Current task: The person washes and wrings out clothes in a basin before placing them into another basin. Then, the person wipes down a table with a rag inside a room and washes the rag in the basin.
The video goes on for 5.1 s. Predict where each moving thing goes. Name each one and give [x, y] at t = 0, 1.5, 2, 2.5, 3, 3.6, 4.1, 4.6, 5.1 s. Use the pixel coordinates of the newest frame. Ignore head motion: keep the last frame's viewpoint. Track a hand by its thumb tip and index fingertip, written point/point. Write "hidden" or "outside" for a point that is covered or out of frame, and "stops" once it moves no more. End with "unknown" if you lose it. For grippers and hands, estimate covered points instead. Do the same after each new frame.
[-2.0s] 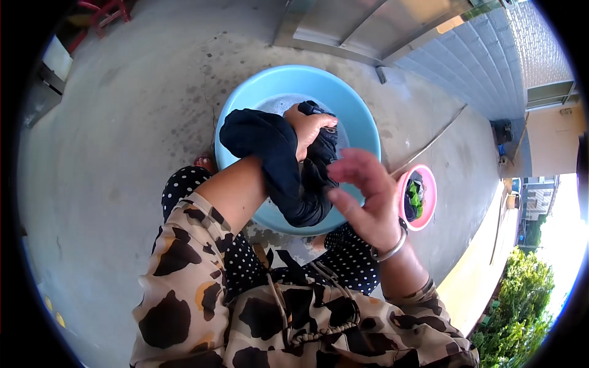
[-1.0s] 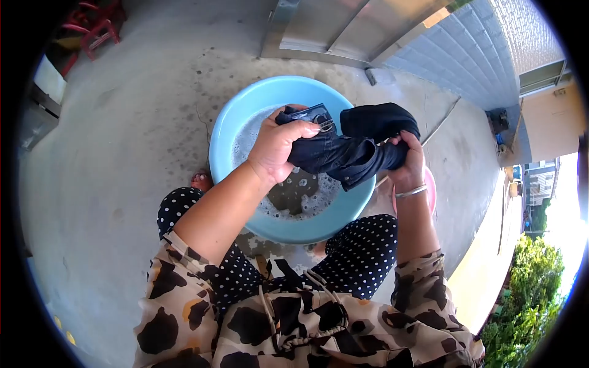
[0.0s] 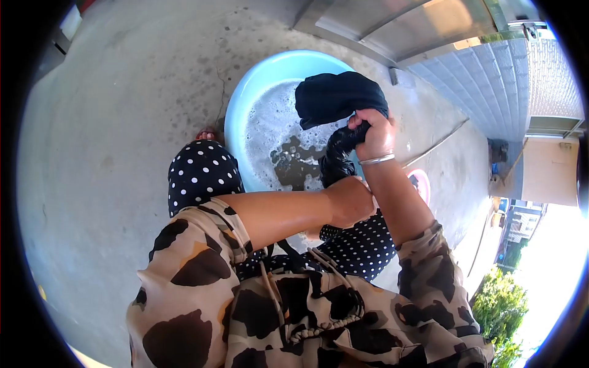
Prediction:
dark navy shorts: [348, 124] [400, 128] [375, 125] [349, 125] [329, 160] [342, 129] [337, 136] [322, 120] [330, 144]
left hand: [356, 215]/[360, 214] [380, 157]/[374, 113] [361, 104]/[365, 91] [400, 119]/[399, 116] [394, 154]/[398, 151] [376, 119]/[377, 95] [385, 129]/[385, 118] [383, 100]/[386, 89] [390, 131]/[395, 114]
right hand: [362, 112]/[366, 102] [473, 119]/[462, 115] [479, 126]/[467, 111] [439, 107]/[426, 95] [375, 138]/[366, 124] [448, 155]/[443, 135] [432, 133]/[445, 129] [397, 146]/[393, 143] [409, 137]/[409, 136]

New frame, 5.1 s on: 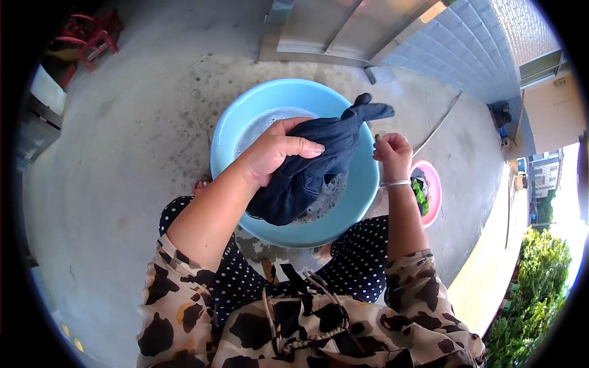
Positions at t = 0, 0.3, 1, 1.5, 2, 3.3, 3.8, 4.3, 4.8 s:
dark navy shorts: [308, 166] [303, 163] [358, 176] [313, 175] [404, 192] [421, 190] [421, 190] [421, 190] hidden
left hand: [320, 148]/[331, 126] [296, 108]/[321, 111] [347, 168]/[332, 124] [337, 177]/[339, 172] [336, 156]/[339, 162] [295, 204]/[302, 190] [283, 222]/[289, 198] [83, 169]/[97, 171] unknown
right hand: [377, 138]/[378, 137] [329, 197]/[326, 127] [373, 152]/[355, 137] [357, 177]/[345, 173] [452, 191]/[446, 183] [293, 223]/[295, 218] [279, 213]/[274, 209] [327, 104]/[326, 103] unknown

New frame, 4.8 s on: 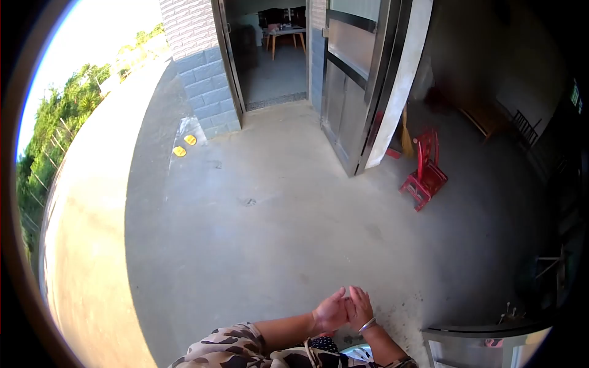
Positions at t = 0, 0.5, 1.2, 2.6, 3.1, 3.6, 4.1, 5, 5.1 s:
left hand: [342, 287]/[361, 295] [300, 195]/[311, 198] [241, 138]/[243, 141] [245, 66]/[246, 68] [246, 68]/[246, 69] [247, 48]/[248, 48] [254, 40]/[254, 41] [257, 29]/[257, 30] [259, 29]/[260, 29]
right hand: [344, 304]/[350, 287] [373, 247]/[375, 244] [333, 111]/[333, 112] [293, 51]/[294, 51] [271, 35]/[271, 35] [298, 46]/[299, 47] [291, 35]/[293, 37] [276, 27]/[277, 26] [275, 29]/[277, 28]

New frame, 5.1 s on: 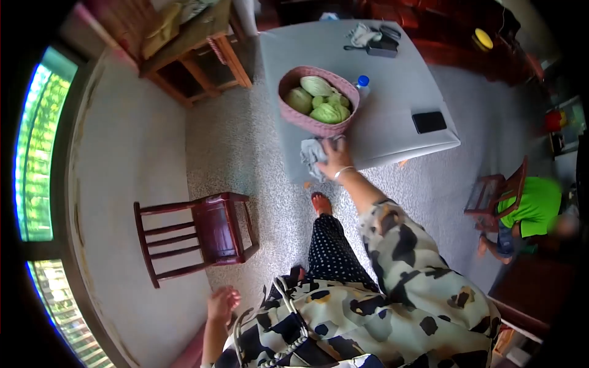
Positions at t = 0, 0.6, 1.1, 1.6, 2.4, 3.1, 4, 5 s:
grey rag: [318, 155] [398, 107] [371, 130] [324, 125] [295, 50] [341, 59] [288, 57] [298, 216]
pink woven basket of green yarn: [318, 100] [316, 99] [257, 125] [189, 147] [171, 89] [197, 21] [209, 5] hidden
left hand: [229, 290]/[232, 288] [312, 109]/[313, 119] [246, 153]/[250, 150] [185, 174]/[192, 174] [163, 119]/[167, 122] [188, 35]/[193, 37] [222, 32]/[223, 35] [268, 75]/[270, 80]
right hand: [316, 165]/[327, 139] [405, 107]/[408, 96] [370, 148]/[363, 135] [308, 129]/[322, 117] [281, 55]/[289, 46] [330, 63]/[339, 54] [282, 59]/[283, 52] [306, 206]/[310, 211]

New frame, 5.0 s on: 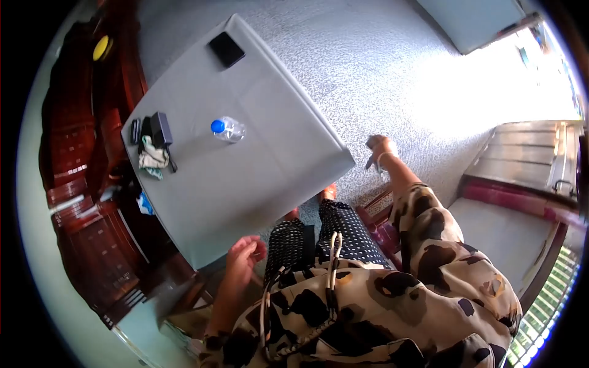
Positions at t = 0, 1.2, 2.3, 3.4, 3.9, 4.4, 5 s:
grey rag: [374, 150] [402, 171] [536, 99] [554, 75] stops
left hand: [253, 243]/[257, 238] [400, 155]/[401, 152] [539, 92]/[538, 93] [545, 74]/[545, 74] [557, 70]/[557, 69] [554, 63]/[553, 66] [556, 72]/[555, 77]
right hand: [364, 145]/[365, 140] [433, 169]/[432, 155] [543, 120]/[540, 110] unknown

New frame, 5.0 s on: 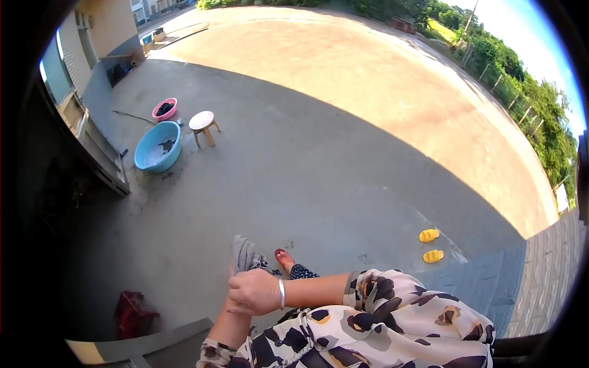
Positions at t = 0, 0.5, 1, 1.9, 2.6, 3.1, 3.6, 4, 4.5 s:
grey rag: [247, 258] [165, 169] [144, 130] [133, 111] [134, 116] [153, 128] [164, 147] [169, 155] [161, 142]
left hand: [228, 266]/[244, 251] [147, 176]/[148, 174] [145, 130]/[152, 125] [129, 118]/[132, 116] [136, 121]/[138, 119] [151, 131]/[152, 136] [166, 146]/[167, 150] [168, 156]/[169, 159] [160, 152]/[161, 146]
right hand: [233, 305]/[241, 296] [188, 153]/[191, 151] [135, 128]/[140, 127] [134, 104]/[132, 107] [131, 115]/[131, 115] [153, 122]/[154, 122] [165, 139]/[160, 139] [171, 143]/[169, 143] [163, 138]/[163, 138]

